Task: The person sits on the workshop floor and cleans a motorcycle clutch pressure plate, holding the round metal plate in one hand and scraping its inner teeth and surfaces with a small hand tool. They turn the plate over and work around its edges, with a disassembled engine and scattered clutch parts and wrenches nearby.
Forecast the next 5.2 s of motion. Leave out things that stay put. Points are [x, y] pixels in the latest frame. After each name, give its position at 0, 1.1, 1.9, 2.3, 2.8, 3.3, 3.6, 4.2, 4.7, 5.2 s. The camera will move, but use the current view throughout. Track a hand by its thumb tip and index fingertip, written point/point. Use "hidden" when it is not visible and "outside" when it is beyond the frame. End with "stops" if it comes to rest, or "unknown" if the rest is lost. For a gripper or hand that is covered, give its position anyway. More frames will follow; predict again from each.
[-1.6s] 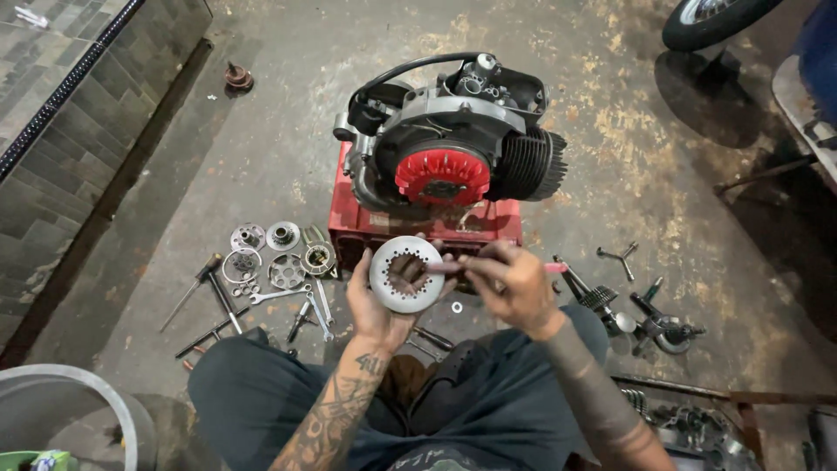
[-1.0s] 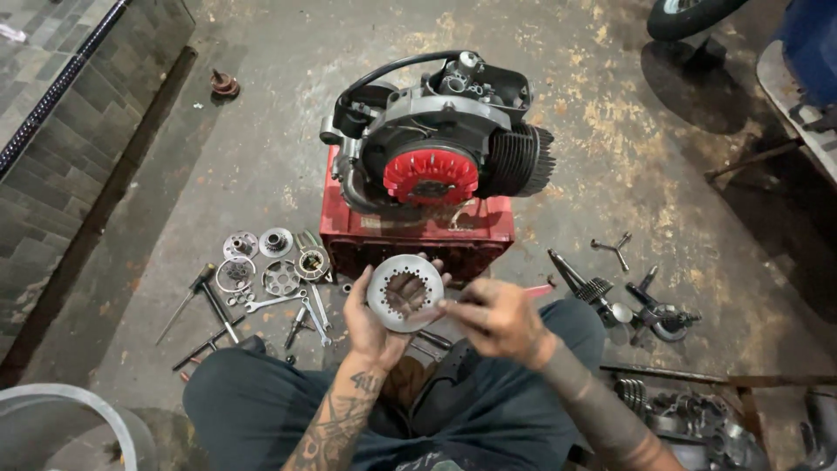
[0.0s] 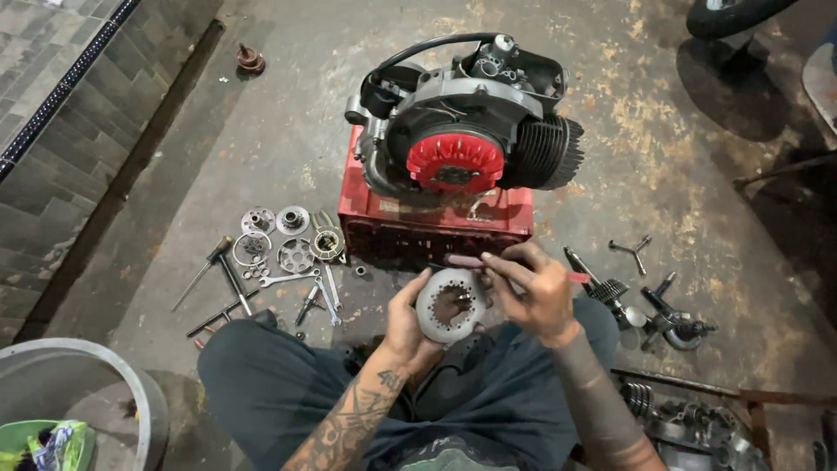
silver perforated clutch plate with inner teeth: [451, 305] [403, 277] [398, 281] [414, 271] [422, 277] [438, 296] [419, 278] [404, 280] [418, 288] [441, 299]
small red-handled abrasive tool: [515, 270] [453, 306] [480, 288] [473, 294] [490, 277] [490, 280] [456, 303] [481, 292] [498, 283] [494, 290]
left hand: [423, 272]/[467, 275] [367, 266]/[399, 234] [359, 265]/[401, 239] [374, 255]/[419, 233] [382, 258]/[428, 238] [409, 266]/[453, 256] [383, 261]/[420, 241] [361, 263]/[405, 239] [379, 265]/[424, 248] [408, 268]/[456, 259]
right hand: [491, 267]/[485, 251] [439, 308]/[435, 294] [467, 290]/[454, 270] [458, 301]/[441, 288] [476, 281]/[465, 263] [461, 283]/[456, 267] [440, 314]/[430, 295] [465, 293]/[457, 276] [480, 287]/[473, 270] [468, 295]/[464, 279]

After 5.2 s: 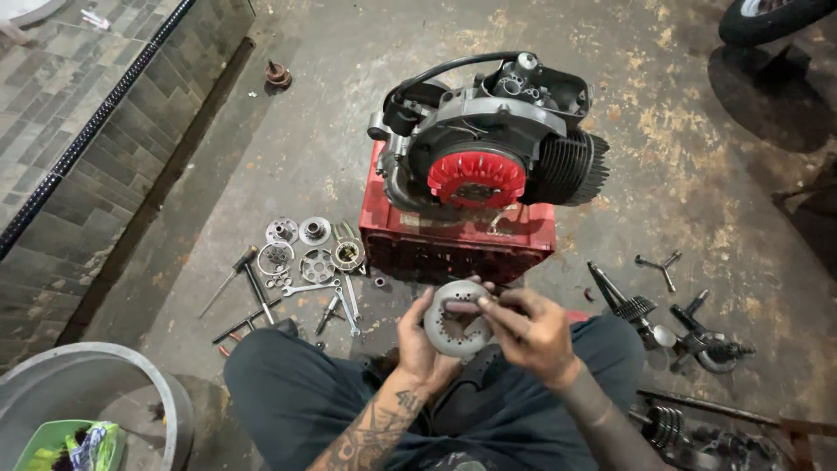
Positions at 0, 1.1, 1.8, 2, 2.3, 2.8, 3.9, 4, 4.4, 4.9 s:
silver perforated clutch plate with inner teeth: [459, 318] [433, 308] [420, 306] [422, 311] [427, 312] [440, 332] [446, 330] [445, 332] [436, 331] [433, 328]
small red-handled abrasive tool: [513, 311] [481, 345] [486, 345] [505, 325] [516, 319] [500, 356] [492, 329] [491, 330] [483, 336] [467, 344]
left hand: [426, 287]/[475, 278] [393, 293]/[430, 267] [379, 292]/[416, 264] [381, 291]/[421, 266] [388, 291]/[422, 267] [407, 300]/[445, 295] [416, 305]/[454, 287] [418, 307]/[455, 291] [405, 306]/[445, 292] [401, 309]/[439, 313]
right hand: [487, 315]/[483, 299] [463, 348]/[458, 332] [470, 357]/[458, 337] [492, 334]/[484, 317] [496, 329]/[491, 305] [474, 356]/[468, 332] [476, 321]/[469, 292] [472, 323]/[466, 294] [461, 332]/[450, 301] [450, 344]/[436, 315]

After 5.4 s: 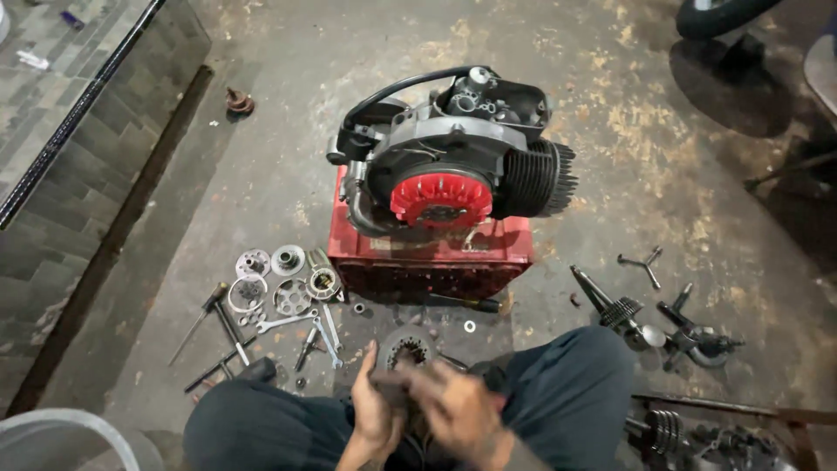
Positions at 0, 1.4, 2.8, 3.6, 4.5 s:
silver perforated clutch plate with inner teeth: [407, 358] [376, 334] [384, 349] [409, 356] [432, 378]
small red-handled abrasive tool: [437, 387] [432, 385] [480, 363] [501, 352] [505, 353]
left hand: [370, 347]/[411, 347] [331, 329]/[368, 291] [341, 337]/[385, 307] [372, 334]/[422, 319] [400, 347]/[446, 349]
right hand: [417, 393]/[403, 365] [418, 388]/[402, 359] [455, 364]/[443, 338] [480, 357]/[467, 330] [480, 349]/[467, 324]

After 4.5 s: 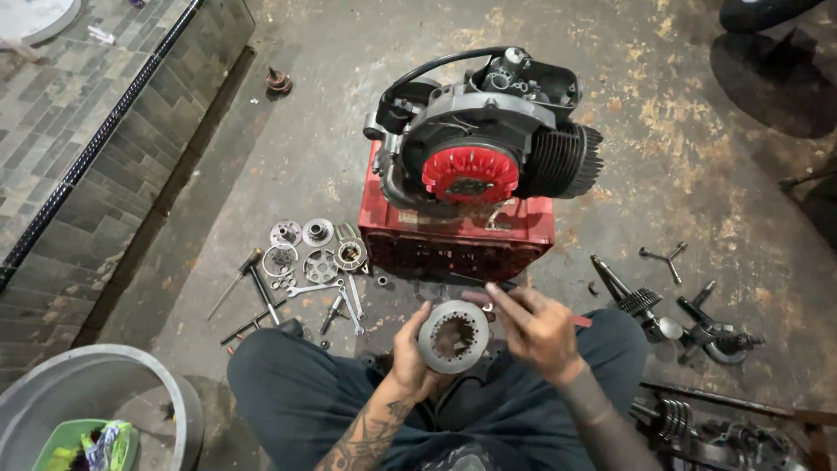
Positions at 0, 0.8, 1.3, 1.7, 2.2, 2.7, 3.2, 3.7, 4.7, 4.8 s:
silver perforated clutch plate with inner teeth: [452, 336] [428, 332] [391, 350] [325, 335] [317, 242] [351, 250] [355, 245] [349, 252] stops
small red-handled abrasive tool: [523, 310] [483, 364] [516, 331] [518, 342] [516, 349] [540, 354] [527, 344] [522, 356] [513, 357] [512, 359]
left hand: [424, 304]/[467, 309] [394, 317]/[431, 306] [348, 343]/[383, 315] [273, 331]/[328, 297] [305, 222]/[320, 221] [365, 268]/[339, 240] [368, 252]/[342, 225] [392, 318]/[396, 308] [446, 302]/[428, 275] [446, 299]/[432, 278]
right hand: [500, 307]/[489, 282] [469, 359]/[459, 342] [517, 331]/[510, 329] [523, 343]/[515, 339] [518, 351]/[511, 346] [539, 360]/[541, 357] [526, 350]/[526, 347] [516, 361]/[516, 358] [508, 358]/[505, 354] [506, 360]/[505, 357]

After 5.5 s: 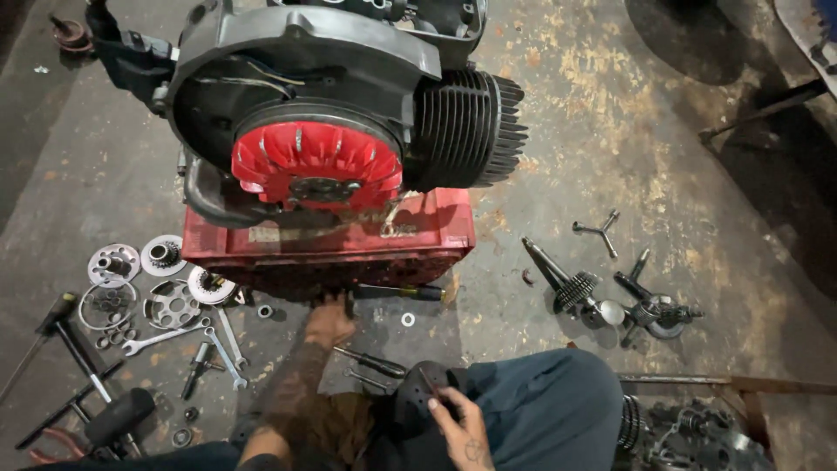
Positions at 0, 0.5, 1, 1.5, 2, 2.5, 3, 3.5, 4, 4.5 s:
small red-handled abrasive tool: [438, 395] [438, 386] [441, 433] [437, 428] [428, 407] [382, 466] [326, 469] outside [171, 400] [242, 310]
gray clutch ring plate with outer tabs: [344, 309] [332, 313] [334, 378] [335, 368] [340, 379] [332, 430] [302, 429] [260, 446] [90, 417] [185, 296]
left hand: [362, 316]/[345, 285] [344, 315]/[334, 310] [326, 375]/[321, 348] [354, 373]/[338, 339] [357, 386]/[347, 358] [291, 413]/[331, 402] [258, 409]/[299, 405] [204, 427]/[254, 410] outside/[71, 326] [91, 275]/[175, 228]
right hand: [429, 400]/[429, 392] [431, 396]/[431, 385] [436, 449]/[438, 433] [429, 435]/[433, 424] [422, 412]/[426, 403] outside/[376, 441] [312, 468]/[286, 446] outside/[255, 460] [150, 428]/[136, 382] [231, 313]/[229, 291]

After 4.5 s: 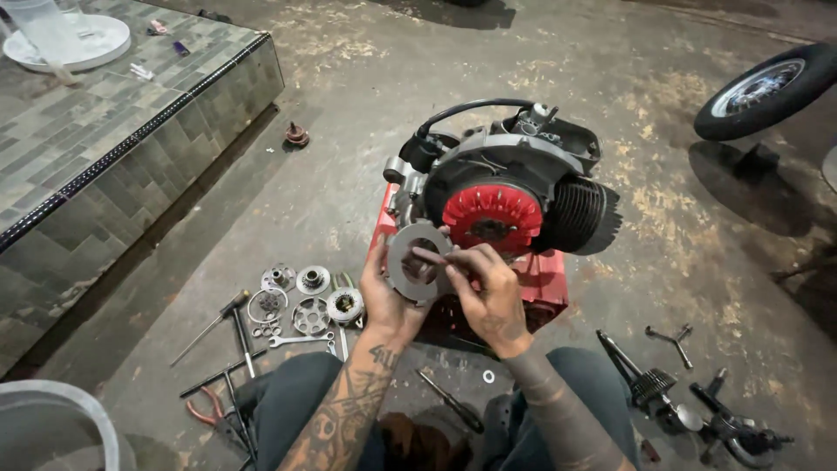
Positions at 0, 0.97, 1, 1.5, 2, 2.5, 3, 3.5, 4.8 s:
small red-handled abrasive tool: [460, 267] [428, 263] [428, 263] [457, 244] [434, 268] [440, 264] [442, 258] [422, 279] [426, 278]
gray clutch ring plate with outer tabs: [418, 262] [413, 265] [412, 264] [413, 271] [413, 277] [415, 280] [412, 277] [400, 272] [357, 257]
left hand: [381, 239]/[427, 224] [376, 244]/[402, 233] [376, 244]/[401, 233] [379, 254]/[413, 244] [380, 251]/[420, 242] [383, 255]/[421, 247] [375, 255]/[416, 247] [360, 253]/[408, 238] [303, 256]/[352, 231]
right hand: [456, 266]/[456, 256] [433, 256]/[432, 247] [432, 258]/[430, 248] [448, 248]/[447, 240] [435, 266]/[434, 257] [437, 265]/[439, 259] [431, 265]/[429, 255] [416, 283]/[412, 270] [424, 282]/[422, 270]

